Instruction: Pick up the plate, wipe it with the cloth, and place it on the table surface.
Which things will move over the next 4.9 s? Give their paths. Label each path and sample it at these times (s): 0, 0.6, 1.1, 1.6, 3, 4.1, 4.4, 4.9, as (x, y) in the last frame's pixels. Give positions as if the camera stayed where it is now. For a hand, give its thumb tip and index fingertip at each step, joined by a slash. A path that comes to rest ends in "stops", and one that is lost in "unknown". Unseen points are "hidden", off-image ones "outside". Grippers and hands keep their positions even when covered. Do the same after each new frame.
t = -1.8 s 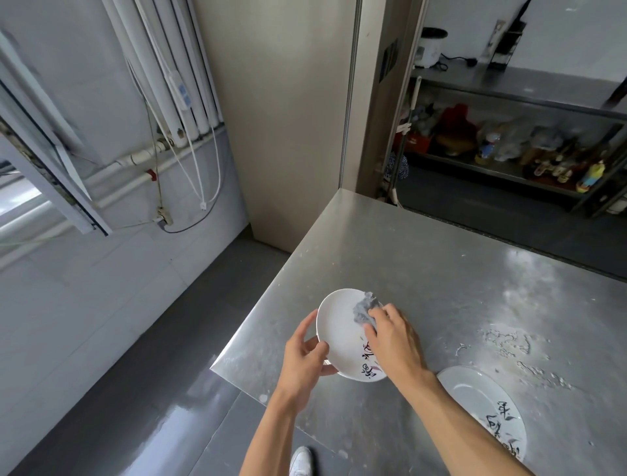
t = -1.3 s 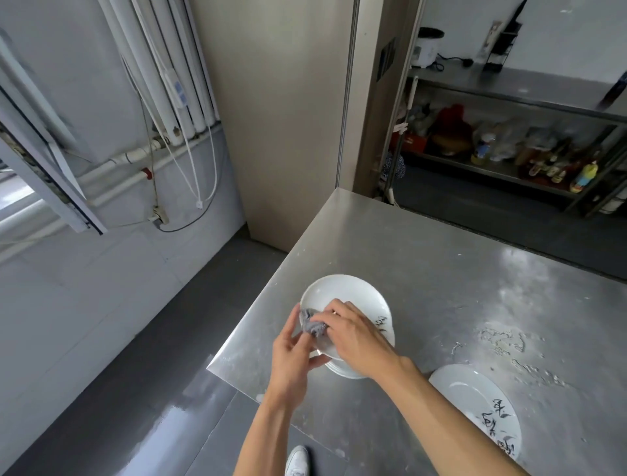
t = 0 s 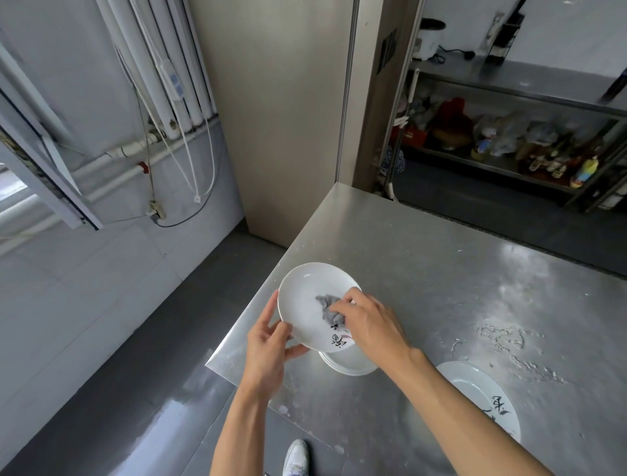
white plate with calligraphy: (320, 307) (332, 297) (315, 286) (335, 299) (342, 304) (345, 303) (334, 295) (352, 293)
gray cloth: (331, 310) (318, 316) (372, 298) (354, 307) (352, 290) (351, 276) (327, 299) (344, 271)
left hand: (289, 330)/(284, 289) (298, 323)/(293, 283) (288, 305)/(282, 276) (302, 311)/(299, 298) (321, 316)/(328, 304) (324, 314)/(328, 302) (312, 306)/(318, 295) (331, 301)/(333, 290)
right hand: (349, 326)/(332, 314) (342, 324)/(319, 314) (385, 311)/(376, 288) (358, 314)/(361, 315) (348, 311)/(351, 295) (363, 293)/(352, 277) (339, 312)/(322, 302) (354, 287)/(341, 268)

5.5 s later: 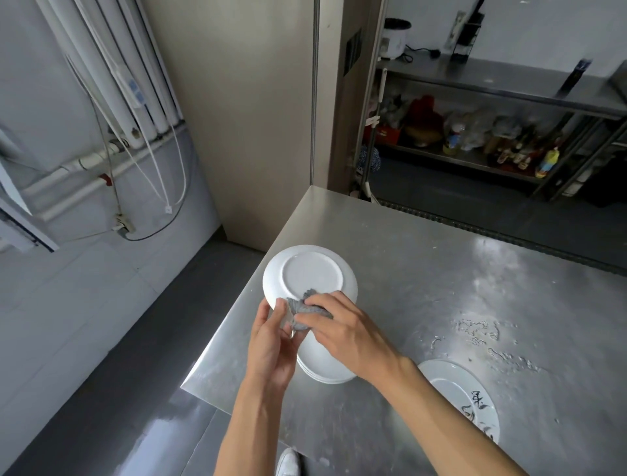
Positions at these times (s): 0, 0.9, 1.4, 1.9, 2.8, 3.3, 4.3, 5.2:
white plate with calligraphy: (310, 285) (321, 305) (280, 291) (320, 305) (333, 325) (309, 317) (391, 355) (458, 415)
gray cloth: (305, 311) (292, 302) (334, 300) (289, 305) (339, 295) (338, 354) (455, 413) outside
left hand: (285, 298)/(291, 287) (301, 310)/(306, 297) (249, 304)/(255, 287) (302, 315)/(303, 299) (309, 328)/(314, 316) (291, 317)/(296, 309) (354, 379)/(355, 351) (420, 412)/(428, 387)
right hand: (323, 320)/(298, 313) (310, 309)/(287, 301) (352, 307)/(334, 292) (307, 308)/(283, 299) (327, 299)/(326, 279) (315, 366)/(320, 326) (441, 351)/(446, 338) (507, 447)/(505, 433)

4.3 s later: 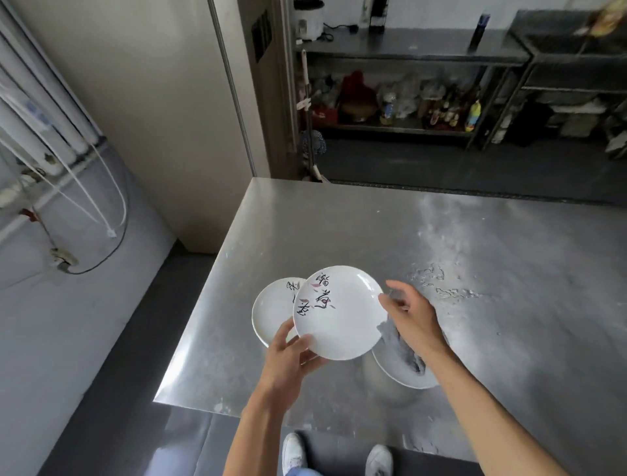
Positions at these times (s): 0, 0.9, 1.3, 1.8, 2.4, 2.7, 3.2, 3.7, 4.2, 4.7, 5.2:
white plate with calligraphy: (340, 312) (414, 350) stops
gray cloth: (400, 345) (464, 401) (460, 399) (458, 390) (367, 335) (304, 326) (295, 323) (296, 289) (299, 298) (299, 297) (292, 297)
left hand: (311, 343)/(308, 318) (380, 357)/(385, 335) (374, 358)/(376, 330) (373, 352)/(368, 328) (307, 311)/(303, 301) (265, 326)/(259, 313) (256, 326)/(254, 316) (256, 326)/(252, 316) (258, 328)/(255, 318) (260, 334)/(257, 315) (265, 341)/(258, 322)
right hand: (379, 296)/(383, 284) (457, 365)/(454, 355) (453, 363)/(451, 353) (453, 355)/(453, 348) (352, 317)/(357, 304) (306, 312)/(303, 291) (300, 311)/(310, 308) (297, 302)/(303, 298) (301, 313)/(306, 296) (300, 312)/(303, 297) (302, 315)/(286, 292)

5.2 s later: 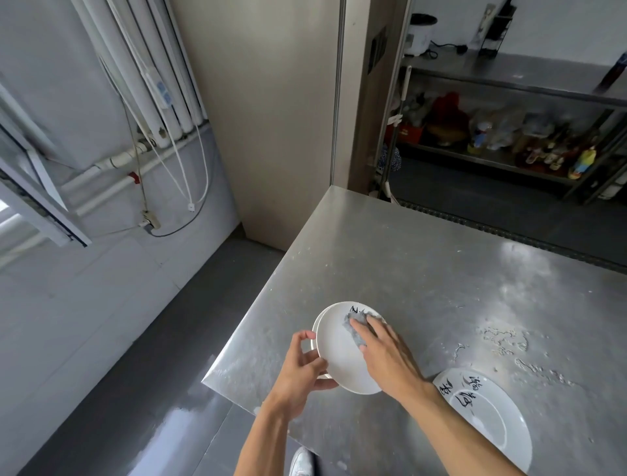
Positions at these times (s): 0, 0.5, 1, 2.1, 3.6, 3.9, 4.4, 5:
white plate with calligraphy: (357, 347) (348, 330) (365, 345) (365, 330) (341, 315) (344, 314) (352, 329) (339, 325)
gray cloth: (359, 325) (333, 343) (362, 301) (336, 303) hidden hidden (377, 308) (346, 332)
left hand: (325, 365)/(322, 343) (316, 348)/(311, 324) (327, 358)/(329, 317) (328, 346)/(327, 305) (306, 331)/(300, 317) (329, 347)/(348, 331) (332, 336)/(333, 319) (320, 334)/(321, 320)
right hand: (365, 347)/(353, 318) (340, 353)/(326, 339) (365, 323)/(356, 302) (344, 322)/(329, 298) (373, 337)/(371, 332) (369, 330)/(370, 329) (372, 313)/(379, 289) (355, 339)/(344, 331)

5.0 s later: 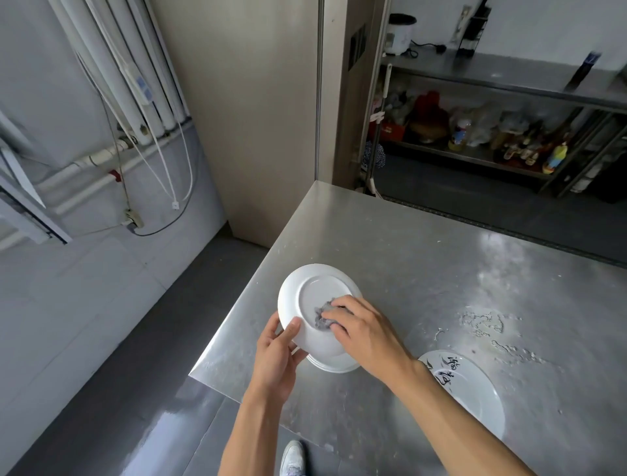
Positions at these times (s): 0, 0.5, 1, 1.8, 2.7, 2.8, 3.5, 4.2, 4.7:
white plate with calligraphy: (321, 310) (334, 310) (319, 302) (309, 287) (317, 300) (312, 299) (320, 314) (308, 305) (323, 318)
gray cloth: (328, 316) (322, 287) (332, 300) (327, 312) (301, 302) (297, 307) (353, 288) (333, 325) (375, 341)
left hand: (303, 319)/(304, 306) (315, 315)/(313, 300) (299, 310)/(301, 297) (285, 297)/(290, 285) (294, 307)/(301, 293) (288, 304)/(296, 293) (287, 310)/(297, 298) (284, 306)/(292, 301) (296, 297)/(302, 311)
right hand: (337, 322)/(327, 315) (332, 298)/(325, 283) (344, 310)/(332, 301) (334, 323)/(320, 314) (307, 315)/(292, 301) (307, 320)/(291, 305) (364, 297)/(354, 285) (324, 346)/(329, 321) (364, 328)/(351, 316)

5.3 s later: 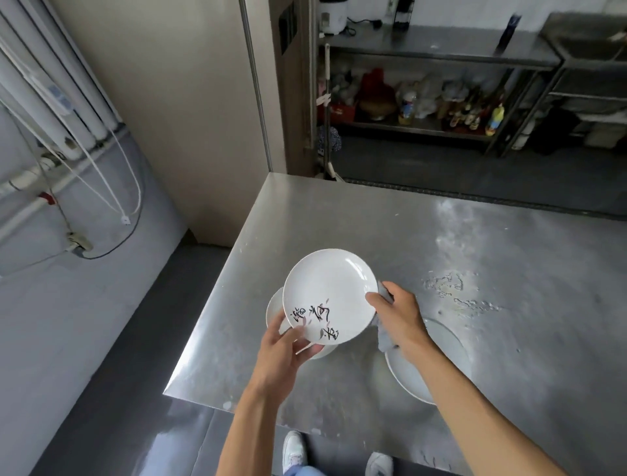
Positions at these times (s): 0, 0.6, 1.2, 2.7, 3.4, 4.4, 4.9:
white plate with calligraphy: (330, 296) (419, 347) (430, 364) (429, 359) stops
white plate with calligraphy: (305, 320) (305, 320) (305, 320) (305, 320) (305, 320) (306, 322) (319, 323)
gray cloth: (385, 329) (481, 399) (493, 417) (392, 340) (306, 317) (305, 318) (322, 286)
left hand: (306, 329)/(302, 306) (391, 358)/(397, 339) (399, 370)/(402, 348) (330, 330)/(329, 314) (273, 333)/(277, 319) (282, 345)/(276, 311) (287, 345)/(285, 301)
right hand: (370, 299)/(374, 303) (463, 358)/(469, 362) (481, 388)/(493, 386) (386, 330)/(388, 318) (313, 331)/(306, 311) (308, 328)/(310, 321) (328, 298)/(323, 285)

